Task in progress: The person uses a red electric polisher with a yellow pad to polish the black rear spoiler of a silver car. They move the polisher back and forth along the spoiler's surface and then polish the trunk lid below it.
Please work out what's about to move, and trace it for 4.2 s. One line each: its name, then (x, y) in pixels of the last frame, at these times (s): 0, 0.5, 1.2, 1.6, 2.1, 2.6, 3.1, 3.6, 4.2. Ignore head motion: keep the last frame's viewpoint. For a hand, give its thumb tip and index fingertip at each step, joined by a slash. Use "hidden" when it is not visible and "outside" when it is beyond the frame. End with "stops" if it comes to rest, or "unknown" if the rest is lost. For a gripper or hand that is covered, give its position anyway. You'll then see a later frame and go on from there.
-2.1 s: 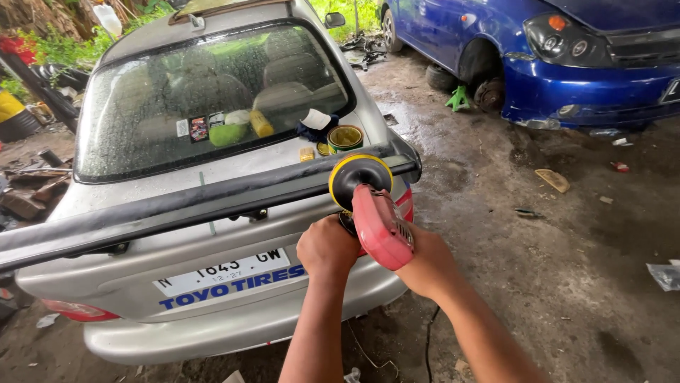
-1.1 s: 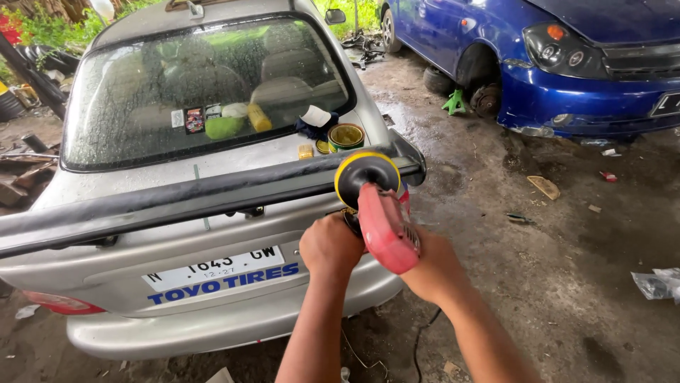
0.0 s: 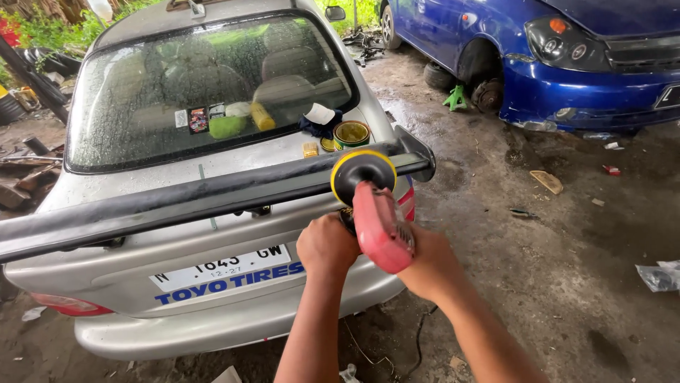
red electric polisher with yellow pad: (375, 207) (371, 208) (361, 219) (356, 212) (323, 210) (319, 203) (305, 209) (299, 220) (288, 230)
left hand: (349, 228)/(343, 239) (347, 226)/(340, 242) (337, 240)/(330, 250) (326, 232)/(323, 242) (295, 231)/(294, 238) (292, 221)/(289, 229) (285, 219)/(279, 227) (286, 237)/(287, 235) (274, 252)/(278, 249)
right hand: (380, 249)/(392, 244) (377, 251)/(386, 246) (373, 263)/(380, 253) (366, 258)/(376, 247) (330, 255)/(339, 240) (323, 248)/(334, 235) (306, 253)/(322, 242) (311, 264)/(320, 242) (300, 276)/(308, 261)

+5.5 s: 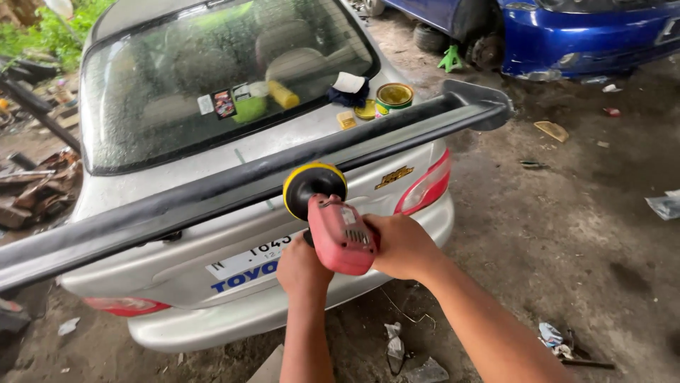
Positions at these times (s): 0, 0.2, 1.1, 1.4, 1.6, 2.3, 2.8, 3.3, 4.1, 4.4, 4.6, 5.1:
red electric polisher with yellow pad: (331, 218) (370, 199) (374, 214) (423, 178) (410, 182) (429, 193) (445, 181) (467, 170) (477, 164) (456, 166) (458, 182) (452, 179)
left hand: (318, 246)/(319, 254) (355, 224)/(354, 234) (360, 242)/(360, 251) (399, 204)/(397, 214) (389, 212)/(390, 219) (408, 220)/(410, 228) (421, 206)/(419, 215) (440, 190)/(438, 203) (454, 180)/(445, 196) (433, 182)/(427, 198) (432, 204)/(432, 216) (426, 204)/(425, 215)
right hand: (360, 251)/(365, 243) (395, 234)/(402, 226) (408, 243)/(410, 234) (449, 213)/(455, 205) (440, 215)/(447, 208) (466, 222)/(461, 210) (482, 215)/(473, 177) (501, 205)/(500, 157) (508, 205)/(508, 151) (491, 201)/(489, 152) (493, 214)/(493, 167) (490, 213)/(486, 162)

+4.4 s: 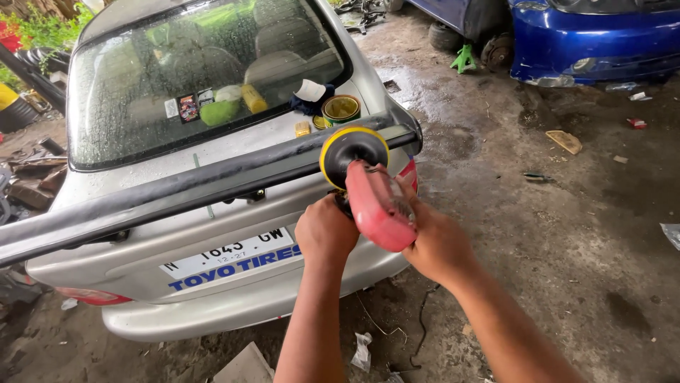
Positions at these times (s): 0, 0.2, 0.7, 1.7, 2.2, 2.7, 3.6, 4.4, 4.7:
red electric polisher with yellow pad: (370, 189) (373, 206) (366, 203) (358, 186) (301, 194) (255, 197) (202, 217) (190, 222) (161, 225)
left hand: (346, 204)/(343, 219) (348, 227)/(350, 239) (341, 226)/(342, 237) (332, 213)/(331, 217) (279, 217)/(281, 225) (231, 226)/(237, 233) (193, 239)/(198, 252) (167, 251)/(175, 258) (145, 254)/(153, 263)
right hand: (400, 230)/(399, 178) (404, 244)/(401, 195) (401, 243)/(391, 189) (379, 229)/(378, 181) (316, 235)/(312, 205) (260, 238)/(270, 189) (217, 254)/(216, 207) (206, 255)/(214, 234) (187, 256)/(192, 244)

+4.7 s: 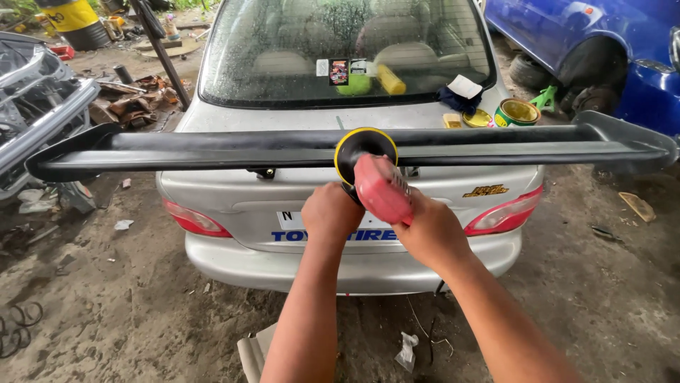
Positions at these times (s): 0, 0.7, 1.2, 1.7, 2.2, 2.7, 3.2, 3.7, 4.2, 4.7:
red electric polisher with yellow pad: (376, 179) (357, 188) (335, 182) (312, 175) (296, 174) (302, 181) (319, 195) (337, 192) (372, 173) (401, 194)
left hand: (348, 201)/(349, 212) (328, 212)/(331, 220) (312, 204)/(313, 216) (289, 200)/(294, 209) (276, 202)/(278, 210) (279, 208)/(283, 219) (296, 223)/(299, 230) (311, 219)/(314, 227) (344, 197)/(343, 209) (368, 217)/(370, 225)
right hand: (401, 214)/(403, 204) (381, 221)/(388, 217) (360, 214)/(366, 207) (336, 205)/(341, 192) (318, 204)/(324, 187) (321, 209)/(330, 195) (343, 226)/(345, 214) (362, 225)/(365, 215) (392, 210)/(395, 186) (423, 240)/(428, 213)

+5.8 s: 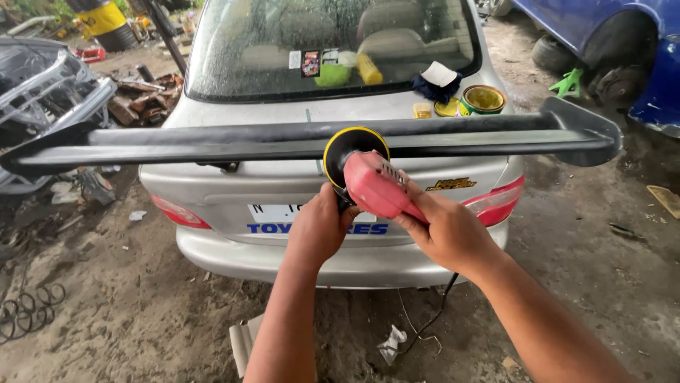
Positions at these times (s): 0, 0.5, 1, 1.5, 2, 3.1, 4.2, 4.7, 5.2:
red electric polisher with yellow pad: (370, 177) (393, 188) (408, 189) (421, 189) (447, 178) (483, 186) (526, 194) (550, 185) (572, 171)
left hand: (362, 206)/(336, 206) (380, 219)/(358, 213) (395, 221)/(370, 217) (402, 217)/(379, 209) (428, 207)/(399, 197) (447, 197)/(440, 199) (497, 210)/(486, 207) (514, 198)/(501, 196) (533, 186)/(523, 182)
right hand: (397, 216)/(398, 179) (418, 234)/(422, 201) (435, 235)/(439, 202) (448, 239)/(456, 202) (468, 228)/(478, 212) (503, 245)/(513, 253) (545, 255)/(545, 247) (551, 247)/(556, 236) (586, 236)/(590, 222)

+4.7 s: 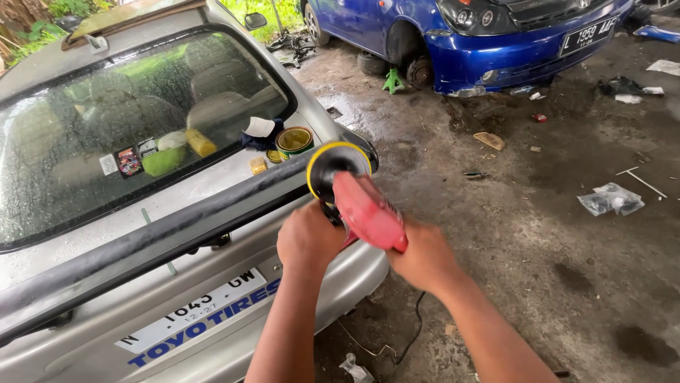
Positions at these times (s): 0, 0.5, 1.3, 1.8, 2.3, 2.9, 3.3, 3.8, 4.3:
red electric polisher with yellow pad: (357, 198) (363, 182) (360, 196) (351, 185) (350, 205) (340, 220) (324, 210) (313, 207) (281, 228)
left hand: (332, 224)/(327, 224) (338, 209)/(335, 206) (345, 214)/(332, 225) (325, 211)/(322, 212) (327, 226)/(320, 230) (317, 240)/(313, 252) (308, 226)/(296, 241) (287, 237)/(283, 235) (255, 265)/(255, 259)
right hand: (383, 247)/(384, 235) (398, 227)/(398, 213) (394, 239)/(393, 225) (385, 230)/(386, 219) (379, 251)/(379, 234) (377, 266)/(367, 247) (359, 249)/(358, 229) (350, 250)/(352, 238) (320, 268)/(328, 260)

